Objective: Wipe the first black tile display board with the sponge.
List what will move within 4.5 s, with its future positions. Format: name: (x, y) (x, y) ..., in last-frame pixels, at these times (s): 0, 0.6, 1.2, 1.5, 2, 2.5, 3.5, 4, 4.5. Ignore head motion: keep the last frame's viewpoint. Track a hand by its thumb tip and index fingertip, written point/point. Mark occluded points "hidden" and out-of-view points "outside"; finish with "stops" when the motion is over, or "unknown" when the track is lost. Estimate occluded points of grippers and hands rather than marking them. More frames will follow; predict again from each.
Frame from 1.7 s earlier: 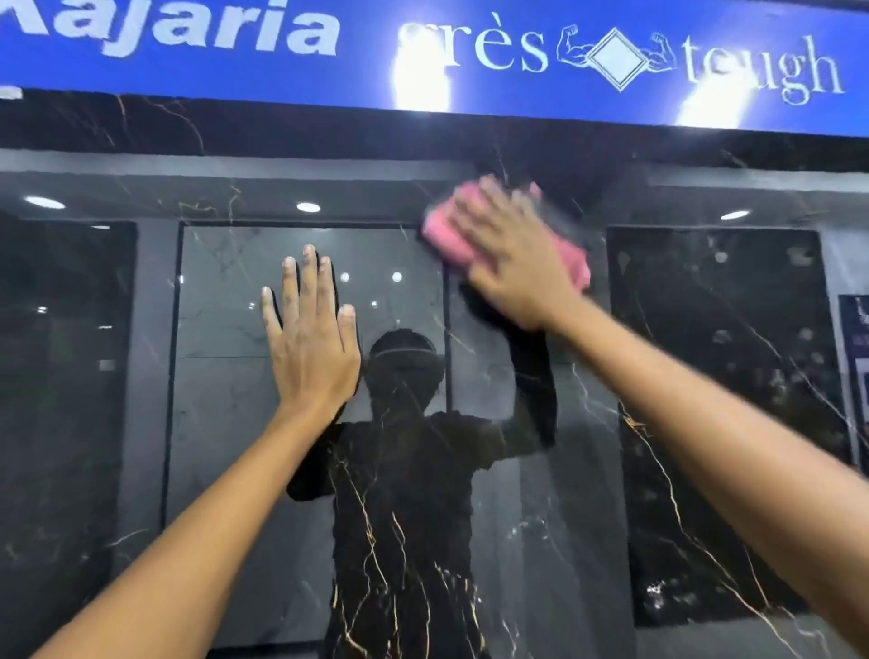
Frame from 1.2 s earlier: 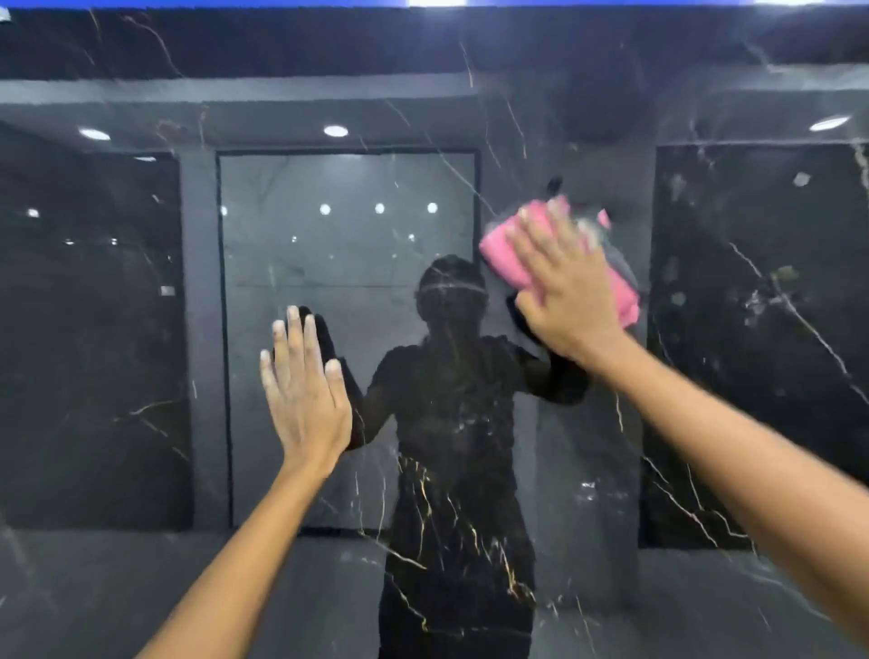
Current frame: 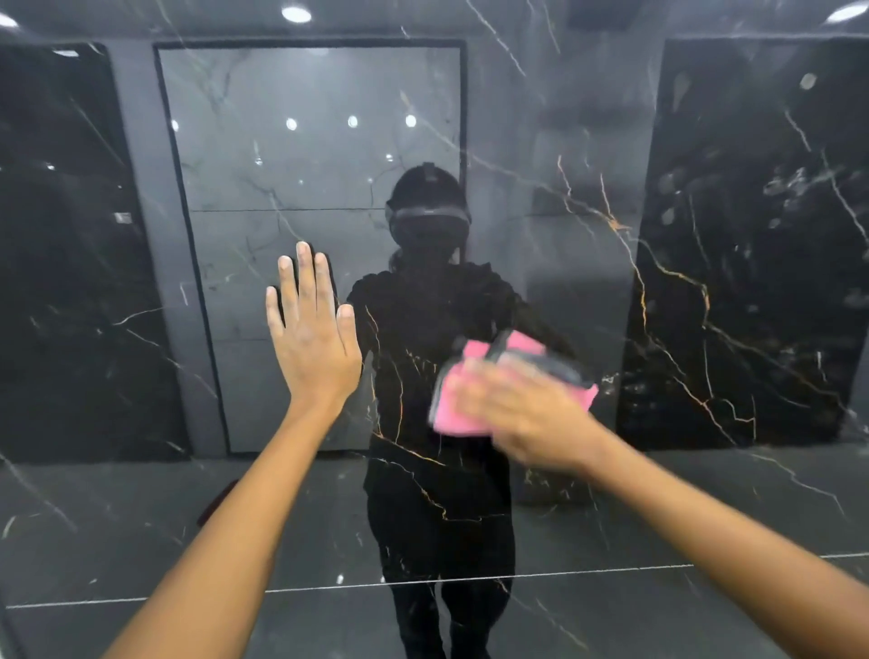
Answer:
pink and grey sponge cloth: (508, 387) (576, 277) (458, 386) (523, 321) (530, 400) (480, 472) (504, 534) (511, 453) (434, 397)
left hand: (334, 304)/(306, 254) (335, 302)/(307, 254) (335, 304)/(307, 255) (335, 303)/(308, 255) (335, 302)/(308, 254) (335, 305)/(308, 256) (381, 443)/(359, 402) (377, 446)/(360, 403) (292, 418)/(266, 376)
right hand: (510, 395)/(469, 362) (530, 303)/(532, 245) (470, 381)/(439, 350) (507, 334)/(495, 284) (521, 421)/(492, 379) (473, 511)/(416, 484) (490, 559)/(442, 535) (498, 478)/(464, 442) (421, 425)/(385, 386)

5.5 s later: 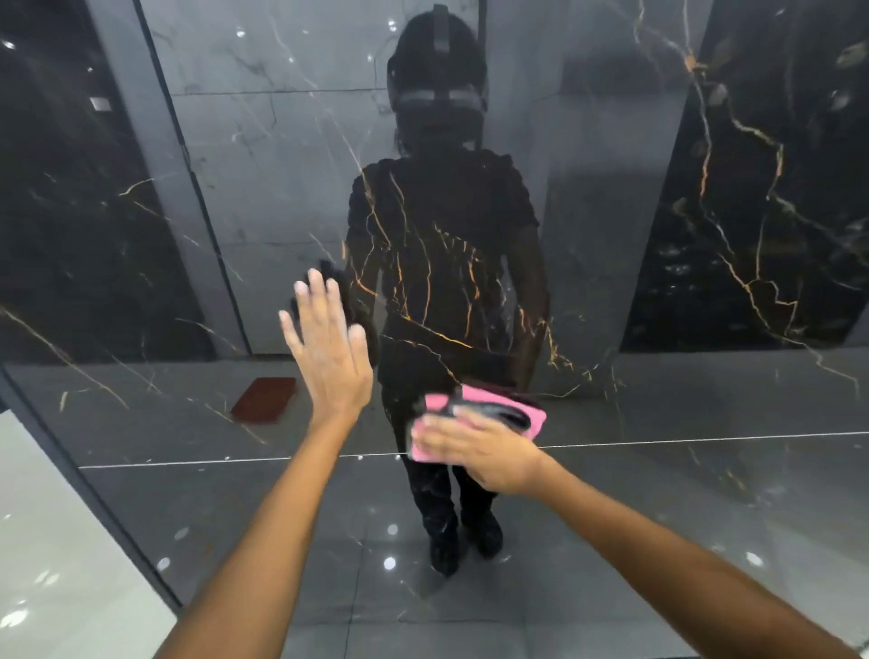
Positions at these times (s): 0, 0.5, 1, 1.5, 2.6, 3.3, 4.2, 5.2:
pink and grey sponge cloth: (475, 425) (555, 359) (534, 364) (531, 376) (557, 391) (689, 271) (652, 242) (718, 47)
left hand: (346, 321)/(317, 279) (436, 361)/(418, 322) (435, 363)/(416, 326) (437, 363)/(419, 326) (437, 365)/(420, 327) (509, 272)/(486, 222) (525, 237)/(497, 191) outside
right hand: (483, 451)/(417, 433) (530, 406)/(511, 356) (516, 391)/(494, 343) (509, 422)/(499, 366) (514, 393)/(558, 348) (678, 286)/(703, 217) (626, 292)/(589, 237) (674, 117)/(634, 39)

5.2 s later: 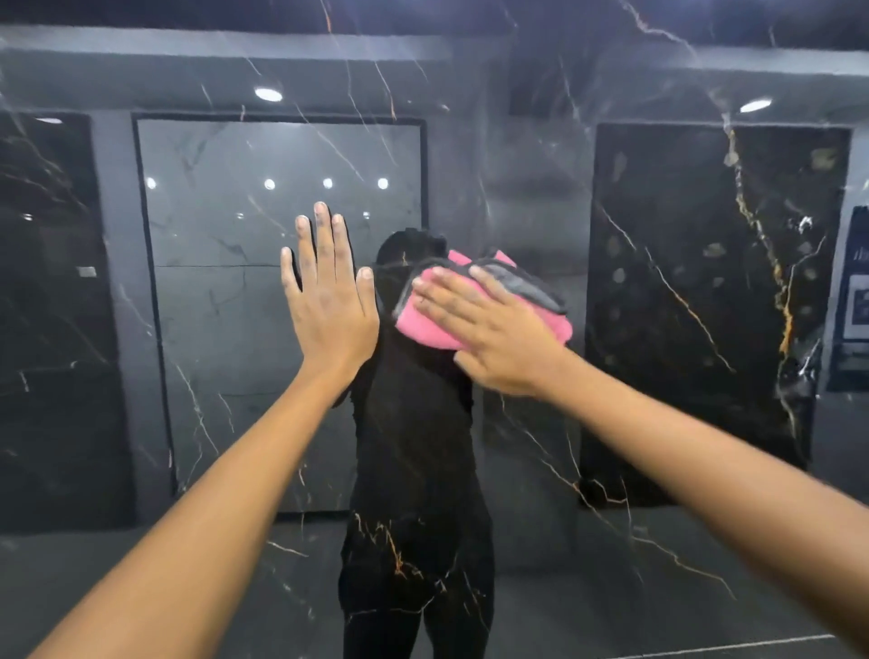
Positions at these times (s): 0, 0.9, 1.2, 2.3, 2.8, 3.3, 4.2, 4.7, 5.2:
pink and grey sponge cloth: (482, 306) (519, 148) (691, 92) (527, 107) (651, 135) (649, 64) (649, 185) (634, 174) (712, 181)
left hand: (354, 269)/(323, 219) (382, 146)/(342, 96) (384, 145)/(342, 95) (402, 100)/(370, 68) (526, 116)/(487, 65) (527, 118)/(490, 65) (526, 119)/(490, 67) (528, 120)/(492, 67) (549, 190)/(517, 137)
right hand: (459, 353)/(422, 297) (491, 171)/(485, 102) (670, 65)/(702, 26) (488, 124)/(488, 54) (620, 142)/(620, 73) (615, 61)/(609, 6) (619, 206)/(615, 134) (628, 172)/(608, 112) (688, 212)/(665, 146)

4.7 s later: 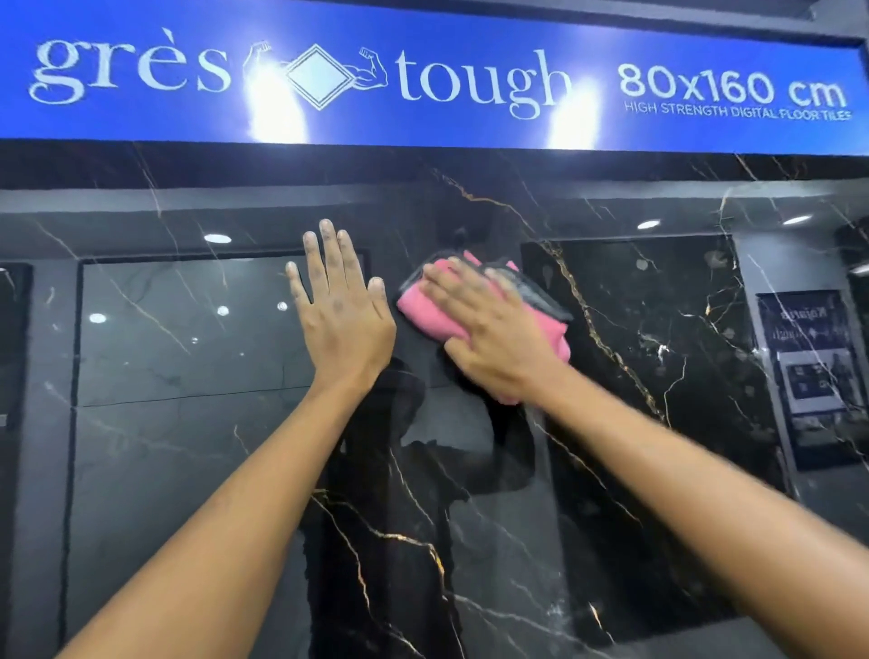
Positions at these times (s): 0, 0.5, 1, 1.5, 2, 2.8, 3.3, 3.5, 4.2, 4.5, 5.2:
pink and grey sponge cloth: (485, 319) (562, 320) (589, 407) (565, 425) (601, 536) (542, 452) (555, 488) (539, 549) (489, 538) outside outside
left hand: (369, 279)/(332, 235) (395, 344)/(356, 296) (403, 434)/(368, 385) (403, 435)/(371, 386) (409, 517)/(383, 460) (390, 629)/(353, 573) (381, 619)/(360, 564) (297, 594)/(264, 536) (293, 599)/(263, 538) (292, 600)/(264, 541) outside/(443, 606)
right hand: (476, 319)/(451, 265) (545, 351)/(515, 290) (570, 419)/(537, 361) (549, 467)/(506, 419) (580, 542)/(544, 475) (515, 499)/(491, 433) (530, 508)/(506, 436) (519, 578)/(472, 521) (464, 565)/(426, 514) outside outside

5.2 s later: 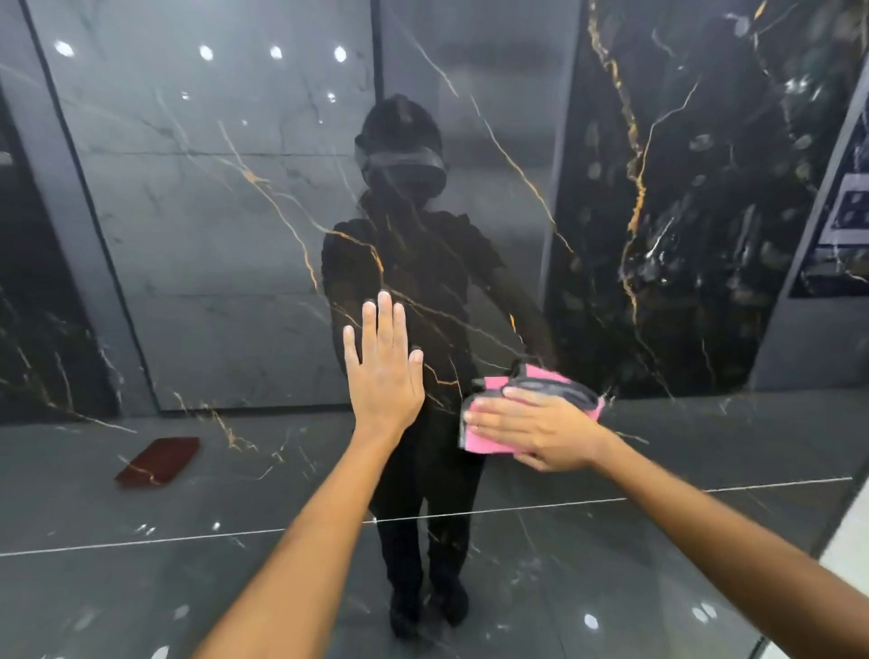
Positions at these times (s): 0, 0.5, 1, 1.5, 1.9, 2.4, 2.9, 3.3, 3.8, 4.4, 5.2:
pink and grey sponge cloth: (528, 412) (549, 436) (541, 474) (566, 466) (576, 492) (527, 490) (556, 490) (585, 418) (671, 274) (639, 178) outside
left hand: (410, 346)/(384, 301) (409, 346)/(382, 303) (411, 360)/(390, 317) (447, 406)/(423, 372) (448, 411)/(428, 375) (447, 412)/(428, 375) (448, 414)/(431, 378) (462, 403)/(441, 365) (494, 229)/(469, 176) (492, 229)/(469, 177) (529, 12)/outside
right hand: (515, 412)/(474, 383) (532, 456)/(494, 428) (535, 473)/(489, 451) (548, 484)/(512, 461) (550, 494)/(564, 447) (523, 503)/(502, 462) (557, 471)/(603, 472) (560, 406)/(597, 375) (631, 283)/(653, 238) (620, 208)/(613, 153) (663, 39)/outside

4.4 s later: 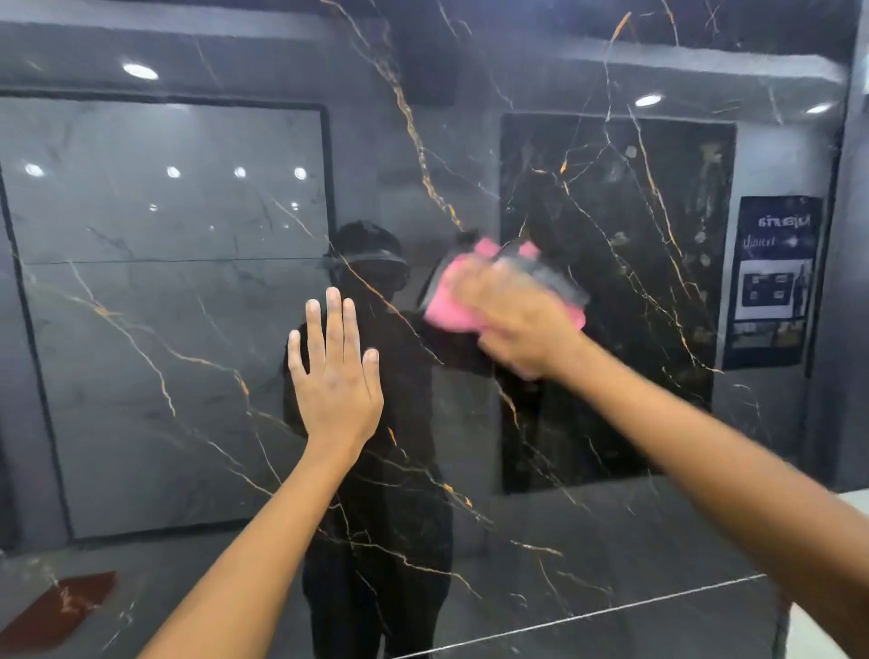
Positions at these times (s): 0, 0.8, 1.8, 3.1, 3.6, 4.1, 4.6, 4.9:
pink and grey sponge cloth: (502, 292) (503, 158) (472, 85) (631, 197) (667, 276) (684, 344) (662, 347) (682, 238)
left hand: (363, 346)/(335, 300) (373, 170)/(342, 114) (372, 168)/(342, 113) (526, 121)/(491, 70) (553, 237)/(530, 190) (553, 300)/(531, 258) (535, 350)/(504, 313) (502, 401)/(471, 369)
right hand: (490, 319)/(477, 272) (487, 189)/(477, 133) (475, 82)/(469, 15) (601, 231)/(581, 169) (644, 324)/(618, 270) (659, 379)/(646, 316) (644, 391)/(623, 339) (651, 246)/(649, 199)

